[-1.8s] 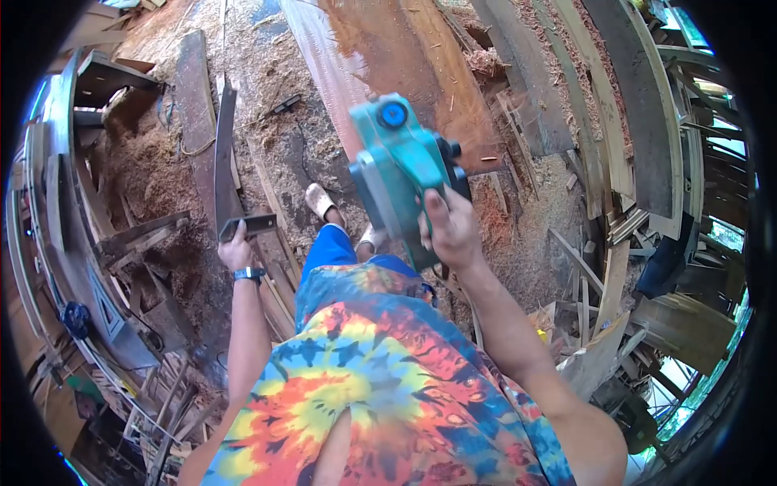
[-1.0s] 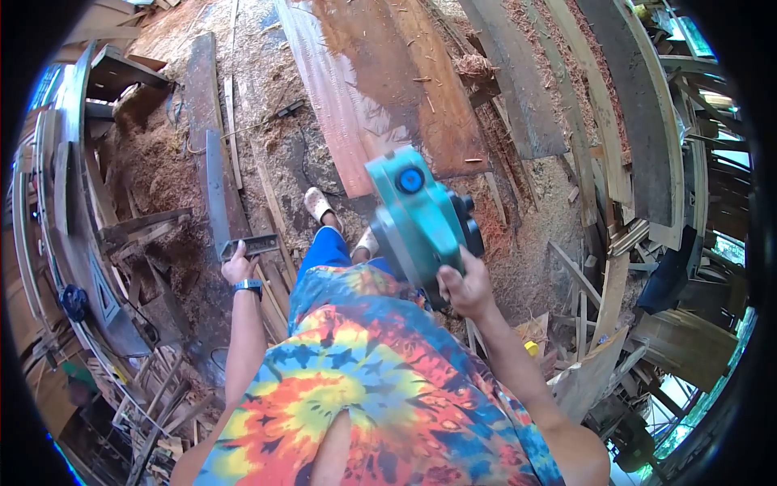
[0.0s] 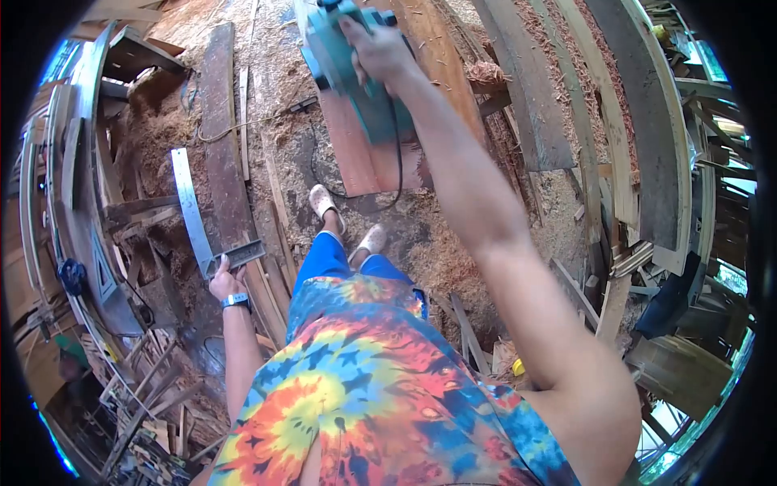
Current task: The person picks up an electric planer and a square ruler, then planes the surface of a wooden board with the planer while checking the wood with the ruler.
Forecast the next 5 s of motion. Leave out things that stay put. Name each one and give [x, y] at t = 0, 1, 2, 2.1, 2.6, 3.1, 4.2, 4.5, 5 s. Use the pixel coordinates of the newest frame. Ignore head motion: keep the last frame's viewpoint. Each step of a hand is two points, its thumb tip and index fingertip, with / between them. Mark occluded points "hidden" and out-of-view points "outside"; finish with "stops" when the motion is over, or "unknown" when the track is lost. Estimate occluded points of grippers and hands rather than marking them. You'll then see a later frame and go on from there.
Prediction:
teal electric planer: [354, 67] [348, 22] [368, 234] [357, 220] [287, 20] [295, 74] [295, 29] [314, 49] [402, 228]
metal square ruler: [193, 221] [204, 144] [244, 197] [242, 195] [207, 185] [212, 195] [196, 159] [189, 156] [233, 137]
left hand: [223, 255]/[224, 255] [223, 180]/[223, 181] [262, 234]/[263, 238] [260, 235]/[261, 239] [231, 214]/[231, 216] [237, 223]/[238, 225] [222, 200]/[219, 200] [216, 198]/[213, 198] [249, 185]/[246, 185]
right hand: [343, 26]/[347, 48] [353, 10]/[352, 28] [392, 284]/[388, 274] [385, 256]/[381, 252] outside [302, 24]/[308, 50] outside/[292, 8] [309, 6]/[313, 33] [425, 271]/[421, 272]

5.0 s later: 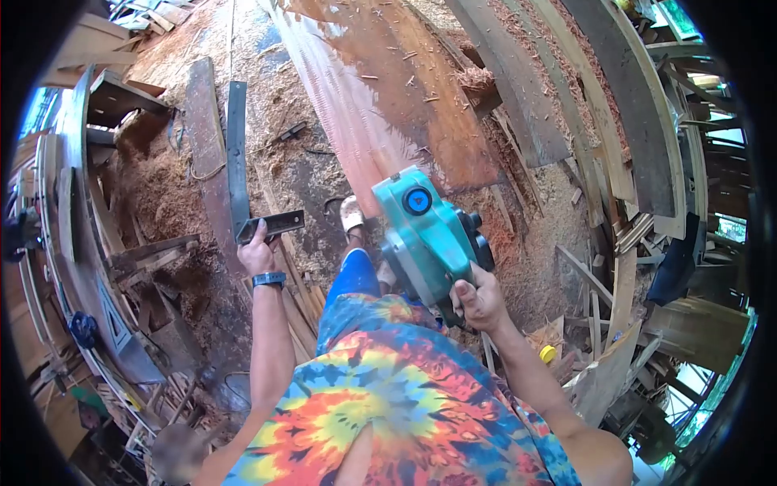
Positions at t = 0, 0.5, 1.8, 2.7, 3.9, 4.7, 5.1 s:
teal electric planer: [427, 243] [346, 93] [374, 111] [519, 358] [486, 315] [391, 179] [360, 113]
metal square ruler: [237, 173] [209, 147] [239, 107] [398, 162] [405, 175] [205, 196] [213, 187]
left hand: [261, 220]/[257, 220] [238, 199]/[231, 199] [244, 173]/[236, 170] [338, 196]/[340, 186] [343, 201]/[349, 195] [237, 246]/[230, 243] [245, 244]/[237, 239]
right hand: [458, 280]/[450, 282] [337, 72]/[343, 97] [366, 98]/[362, 114] [518, 384]/[518, 367] [524, 334]/[494, 315] [409, 177]/[395, 193] [361, 66]/[352, 89]

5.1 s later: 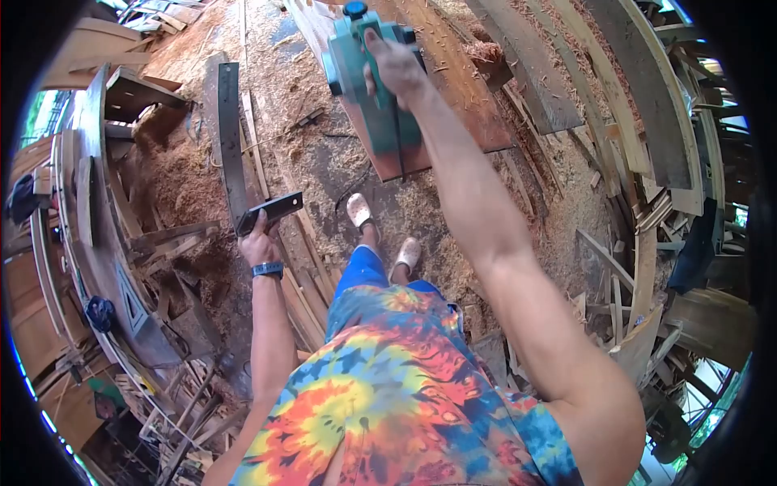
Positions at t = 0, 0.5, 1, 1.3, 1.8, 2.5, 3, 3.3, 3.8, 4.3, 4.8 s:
teal electric planer: [370, 75] [399, 191] [316, 17] [343, 59] [402, 192] [325, 26] [446, 190] [430, 149] [389, 53] [479, 184] [376, 50]
metal square ruler: [232, 158] [239, 177] [207, 159] [205, 180] [237, 181] [196, 161] [241, 172] [246, 160] [227, 144] [251, 132] [230, 138]
left hand: [262, 211]/[254, 208] [268, 226]/[262, 226] [245, 206]/[240, 206] [243, 225]/[239, 225] [271, 227]/[265, 227] [234, 204]/[231, 203] [275, 217]/[271, 215] [278, 209]/[272, 208] [265, 190]/[261, 188] [279, 181]/[275, 180] [264, 181]/[260, 180]
right hand: [368, 31]/[362, 56] [411, 214]/[404, 220] outside/[304, 7] [337, 22]/[337, 50] [417, 218]/[408, 224] outside/[317, 12] [473, 217]/[455, 223] [452, 161]/[439, 176] [389, 8]/[382, 37] [524, 217]/[499, 221] [385, 27]/[390, 55]

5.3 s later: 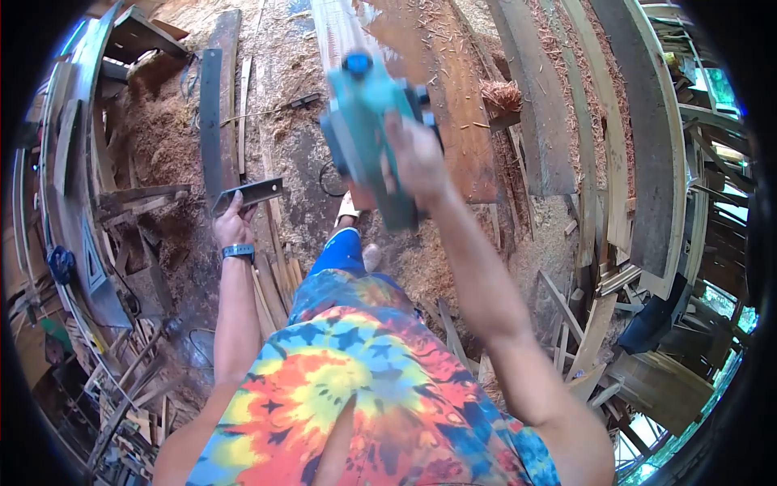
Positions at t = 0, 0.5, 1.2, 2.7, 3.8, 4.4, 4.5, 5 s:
teal electric planer: [374, 134] [366, 214] [376, 76] [567, 160] stops
metal square ruler: [210, 136] [223, 144] [211, 86] [401, 160] [408, 170] [407, 175] [409, 165] [416, 160]
left hand: [237, 194]/[233, 190] [246, 199]/[243, 197] [222, 159]/[216, 157] [335, 173]/[336, 167] [345, 187]/[348, 179] [351, 193]/[349, 187] [350, 183]/[346, 176] [347, 171]/[347, 168]
right hand: [390, 116]/[384, 147] [370, 254]/[371, 252] [370, 80]/[391, 59] [557, 233]/[581, 235] [409, 355]/[410, 350] [331, 394]/[329, 389] [333, 394]/[331, 389] [339, 398]/[334, 393]

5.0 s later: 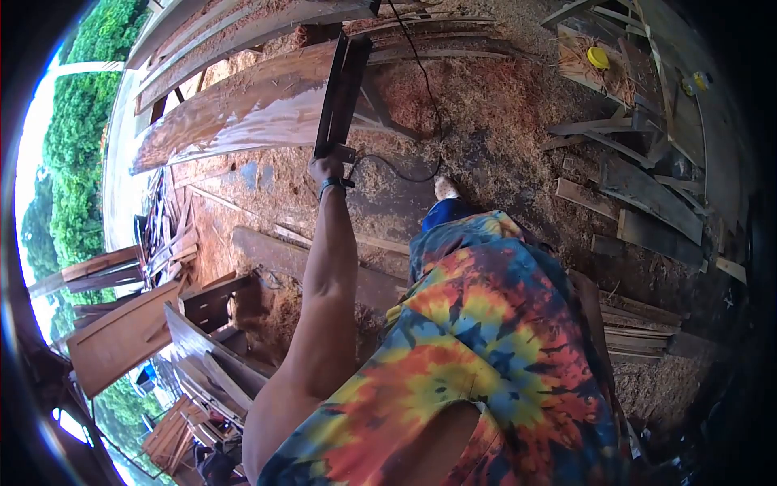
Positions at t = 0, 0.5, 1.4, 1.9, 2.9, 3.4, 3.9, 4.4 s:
metal square ruler: [331, 97] [329, 100] [316, 108] [248, 119] [245, 119] [255, 118] hidden hidden
left hand: [328, 148]/[329, 149] [329, 150]/[328, 153] [314, 162]/[315, 158] [251, 161]/[254, 163] [246, 160]/[250, 155] [256, 168]/[259, 167] [333, 120]/[335, 121] [320, 132]/[323, 129]
right hand: [577, 272]/[570, 275] [569, 278]/[565, 280] [528, 253]/[528, 257] [480, 245]/[480, 248] [475, 234]/[478, 236] [472, 232]/[477, 236] [465, 253]/[465, 265] [477, 299]/[481, 290]

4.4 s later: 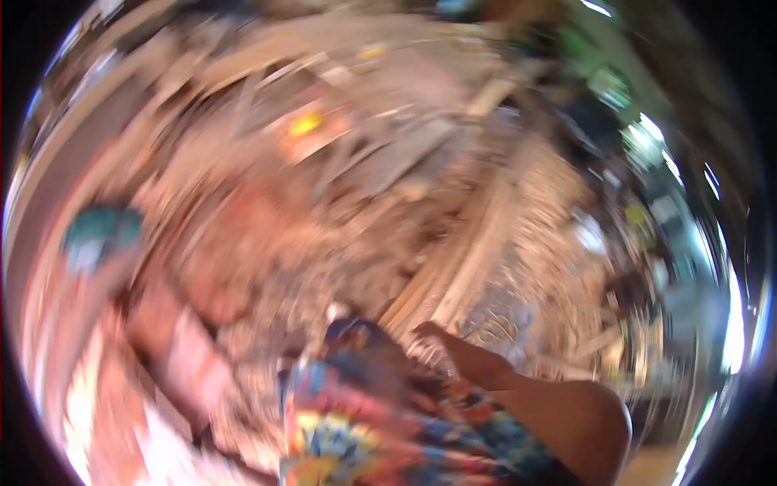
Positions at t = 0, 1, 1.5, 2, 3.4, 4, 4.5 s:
teal electric planer: [101, 236] [101, 236] [101, 236] [101, 236] [101, 236] [101, 236] [110, 256]
metal square ruler: hidden [170, 390] [147, 447] outside outside outside outside
left hand: [206, 383]/[205, 379] [216, 420]/[210, 417] [191, 470]/[186, 467] outside outside outside outside
right hand: [414, 337]/[407, 332] [389, 257]/[391, 259] [356, 264]/[360, 270] [275, 275]/[285, 271] [135, 209]/[140, 181] [88, 218]/[92, 215] [74, 230]/[88, 242]

